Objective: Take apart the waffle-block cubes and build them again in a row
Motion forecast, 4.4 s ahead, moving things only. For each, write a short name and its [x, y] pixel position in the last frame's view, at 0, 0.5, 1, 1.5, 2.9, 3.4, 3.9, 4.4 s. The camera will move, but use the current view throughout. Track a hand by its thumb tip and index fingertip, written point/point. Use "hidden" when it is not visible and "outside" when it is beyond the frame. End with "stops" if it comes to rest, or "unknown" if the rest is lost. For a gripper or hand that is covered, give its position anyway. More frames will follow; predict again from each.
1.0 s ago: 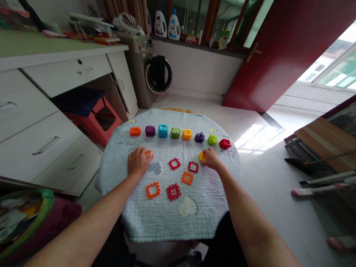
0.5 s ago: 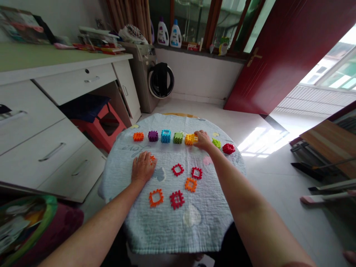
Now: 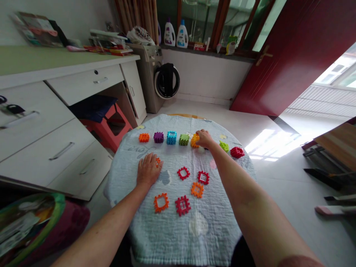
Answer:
red waffle tile with window: [203, 177] [203, 177] [203, 177] [204, 177] [183, 171] [184, 172] [185, 188] [183, 203]
red waffle frame tile: [183, 173] [183, 173] [183, 173] [183, 173] [183, 173] [184, 174] [184, 190] [182, 204]
right hand: [197, 143]/[196, 135] [197, 144]/[196, 133] [205, 165]/[203, 155] [208, 183]/[206, 178] [186, 180]/[179, 169] [186, 180]/[182, 169] [184, 201]/[182, 189] [184, 212]/[181, 201]

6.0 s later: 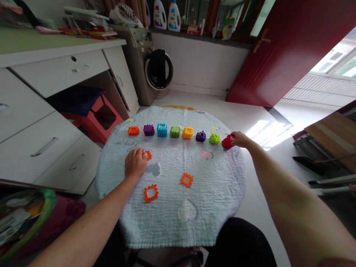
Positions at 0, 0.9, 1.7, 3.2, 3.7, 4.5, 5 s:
orange waffle tile: [147, 155] [147, 155] [147, 157] hidden [163, 170] stops
orange waffle frame tile: [151, 193] [151, 193] [151, 193] [151, 193] [155, 191] [147, 180] [151, 176]
orange waffle tile with window: [187, 179] [187, 179] [186, 179] [178, 177] stops
left hand: [145, 154]/[145, 151] [145, 154]/[145, 151] [148, 163]/[147, 154] [172, 183]/[175, 169] [153, 199]/[154, 188] [147, 186]/[151, 169] [152, 182]/[150, 174]
right hand: [231, 144]/[229, 138] [202, 163]/[199, 154] [187, 187]/[189, 177] [184, 182]/[179, 170] [188, 179]/[183, 169] stops

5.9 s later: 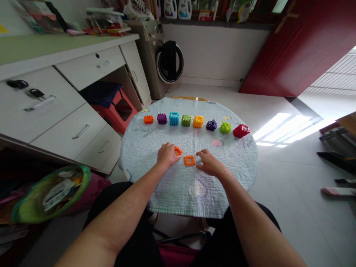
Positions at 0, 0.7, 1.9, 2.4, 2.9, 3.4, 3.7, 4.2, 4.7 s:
orange waffle tile: [178, 152] [190, 159] [174, 146] [147, 116] hidden hidden hidden hidden hidden
orange waffle frame tile: [177, 150] [190, 158] [173, 144] [146, 115] hidden hidden hidden hidden hidden
orange waffle tile with window: [189, 160] [191, 162] [175, 147] [148, 118] hidden hidden hidden hidden hidden
left hand: [179, 155]/[175, 152] [192, 166]/[191, 157] [175, 151]/[174, 143] [146, 122]/[146, 116] [147, 121]/[150, 116] [146, 124]/[150, 118] [146, 125]/[151, 119] [147, 126]/[151, 110] [161, 163]/[169, 156]
right hand: [199, 165]/[195, 156] [203, 159]/[201, 150] [202, 159]/[200, 151] [202, 160]/[200, 153] [203, 161]/[200, 154] [204, 162]/[201, 155] [204, 161]/[200, 154] [204, 162]/[201, 155] [204, 165]/[201, 159]

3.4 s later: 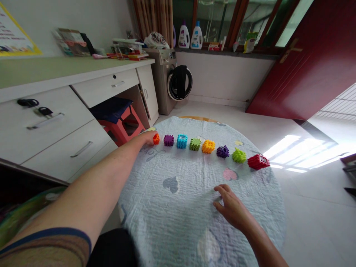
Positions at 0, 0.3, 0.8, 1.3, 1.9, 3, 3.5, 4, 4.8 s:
stack of red waffle tiles: [258, 162] [258, 162] [258, 162] [258, 162] [258, 162] [258, 162] [256, 162] [251, 170] [230, 179]
left hand: [152, 145]/[157, 138] [152, 146]/[157, 140] [152, 148]/[158, 130] [164, 201]/[174, 189] [164, 203]/[172, 196] [177, 191]/[177, 192] [177, 192]/[177, 192] [179, 190]/[179, 190] [198, 204]/[201, 186]
right hand: [217, 203]/[213, 191] [217, 203]/[212, 191] [218, 204]/[213, 192] [217, 208]/[213, 197] [216, 208]/[213, 196] [269, 156]/[273, 155] [258, 153]/[257, 159] [249, 166]/[257, 167] [232, 171]/[241, 166]

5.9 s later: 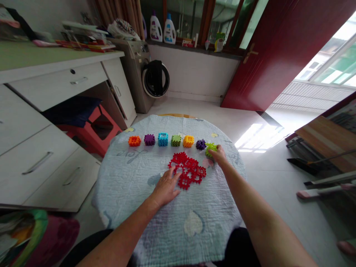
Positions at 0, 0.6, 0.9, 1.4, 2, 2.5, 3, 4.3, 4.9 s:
stack of lime waffle tiles: [211, 151] [178, 168] stops
stack of dark violet waffle tiles: [201, 145] [201, 145] [198, 145] [188, 154] [161, 157] stops
stack of yellow waffle tiles: [189, 141] [189, 141] [189, 141] [189, 141] [185, 141] [191, 153] [188, 164] [192, 161] [188, 156]
stack of green waffle tiles: [176, 140] [176, 140] [176, 140] [176, 140] [176, 140] [176, 140] [173, 138] [172, 149] [179, 170]
left hand: [177, 192]/[181, 175] [180, 187]/[178, 165] [177, 188]/[178, 167] [176, 182]/[172, 161] [171, 177]/[169, 162] [173, 179]/[169, 161] [175, 185]/[170, 163] [174, 183]/[170, 161] [172, 182]/[169, 162]
right hand: [210, 150]/[214, 147] [198, 145]/[198, 143] [198, 151]/[198, 141] [191, 158]/[187, 147] [182, 148]/[184, 136] [193, 150]/[190, 148] [170, 145]/[171, 133] [184, 148]/[185, 142] [160, 146]/[161, 129]

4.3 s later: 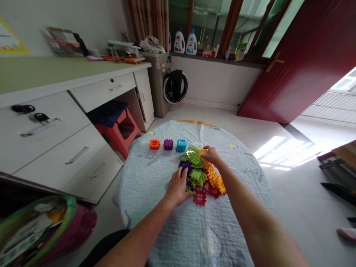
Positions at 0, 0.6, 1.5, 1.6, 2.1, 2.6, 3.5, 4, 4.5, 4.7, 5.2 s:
stack of yellow waffle tiles: [212, 172] [226, 173] stops
stack of green waffle tiles: [193, 157] [210, 183] stops
stack of blue waffle tiles: [181, 145] [180, 145] [204, 167] [208, 167] [216, 178] [212, 179] [210, 179] [202, 179] [202, 175] [203, 173] [209, 174]
stack of purple waffle tiles: [169, 145] [169, 145] [176, 155] [177, 159] [190, 178] [201, 211] stops
stack of orange waffle tiles: [155, 145] [155, 145] [155, 145] [155, 145] [155, 145] [155, 145] [191, 165] [185, 175] [189, 174] [190, 169] [188, 165]
left hand: [191, 192]/[187, 169] [190, 191]/[186, 169] [174, 162]/[176, 153] [177, 166]/[177, 156] [188, 169]/[182, 161] [191, 165]/[182, 153] [193, 160]/[188, 160] [190, 189]/[180, 164] [194, 191]/[188, 160] [197, 186]/[190, 158] [195, 172]/[187, 158]
right hand: [202, 156]/[203, 150] [178, 152]/[180, 135] [202, 173]/[205, 161] [205, 173]/[208, 163] [214, 179]/[217, 176] [216, 177]/[219, 169] [209, 183]/[215, 169] [201, 185]/[200, 164] [196, 185]/[201, 164] [199, 180]/[200, 165] [207, 173]/[203, 167]

